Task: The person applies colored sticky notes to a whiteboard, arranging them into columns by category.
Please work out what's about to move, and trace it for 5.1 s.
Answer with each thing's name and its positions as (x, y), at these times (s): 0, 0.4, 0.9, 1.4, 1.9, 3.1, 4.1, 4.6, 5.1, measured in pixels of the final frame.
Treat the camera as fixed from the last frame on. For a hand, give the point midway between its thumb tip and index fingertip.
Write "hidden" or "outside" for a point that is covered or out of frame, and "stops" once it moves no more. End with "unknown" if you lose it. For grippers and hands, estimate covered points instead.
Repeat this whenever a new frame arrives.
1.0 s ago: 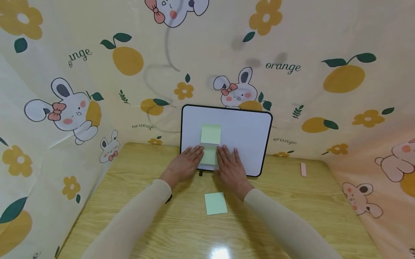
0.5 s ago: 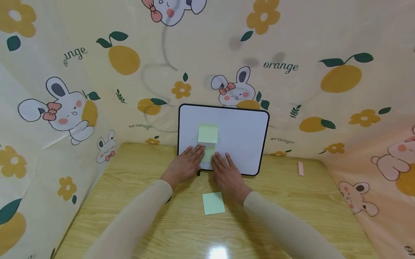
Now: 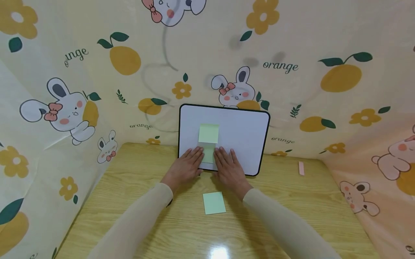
green square sticky note pad: (214, 203) (214, 203) (214, 203) (214, 203) (214, 201) (199, 191) (198, 190) (197, 190) hidden
left hand: (207, 163) (205, 171) (203, 173) (205, 187) (224, 214) (206, 202) stops
right hand: (217, 164) (219, 173) (222, 175) (228, 192) (230, 211) (220, 205) (293, 179) (299, 172) (297, 170)

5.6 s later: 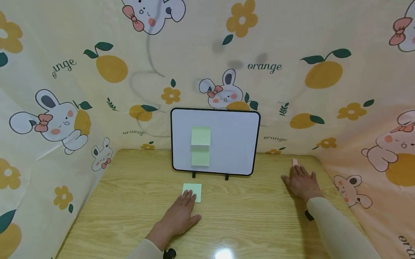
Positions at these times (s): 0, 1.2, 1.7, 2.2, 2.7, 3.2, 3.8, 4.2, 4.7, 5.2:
narrow pink sticky note pad: (295, 163) (281, 170) (273, 175) (263, 181) (246, 188) (230, 192) (222, 193) (220, 193) (221, 197) (221, 197)
right hand: (290, 171) (281, 182) (276, 188) (266, 196) (248, 203) (231, 206) (222, 208) (220, 208) (229, 204) (226, 205)

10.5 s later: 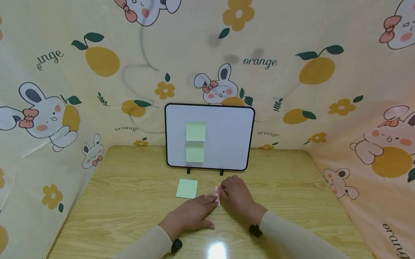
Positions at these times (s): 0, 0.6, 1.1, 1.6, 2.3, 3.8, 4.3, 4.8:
pink sticky note strip: (219, 191) (221, 182) (226, 159) (227, 131) (227, 129) (227, 131) (226, 131) (226, 135)
right hand: (224, 189) (229, 176) (233, 161) (235, 135) (235, 132) (228, 145) stops

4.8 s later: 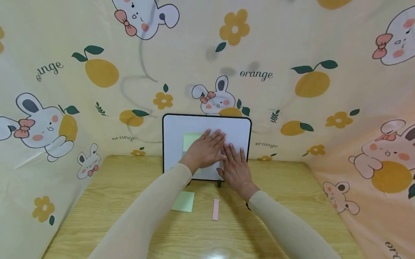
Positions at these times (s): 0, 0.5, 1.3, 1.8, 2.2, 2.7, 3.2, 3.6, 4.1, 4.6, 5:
left hand: (229, 147) (228, 147) (227, 152) (223, 155) (214, 164) (214, 192) (216, 212) (219, 215) (219, 216) unknown
right hand: (224, 159) (224, 159) (225, 163) (227, 165) (235, 168) (232, 188) (222, 212) (220, 215) (221, 221) (220, 219) (220, 217)

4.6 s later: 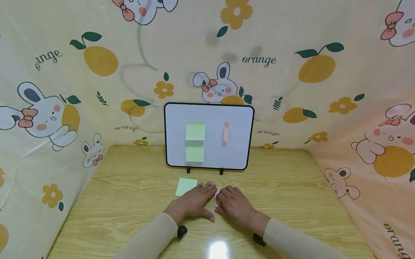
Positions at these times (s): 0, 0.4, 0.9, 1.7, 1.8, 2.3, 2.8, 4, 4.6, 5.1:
pink sticky note strip: (217, 194) (217, 194) (217, 194) (217, 193) (217, 193) (217, 193) (218, 192) (218, 191) (220, 189) (222, 183)
right hand: (221, 206) (221, 204) (221, 203) (223, 198) (223, 198) (223, 198) (224, 198) (224, 196) (228, 184) (231, 178)

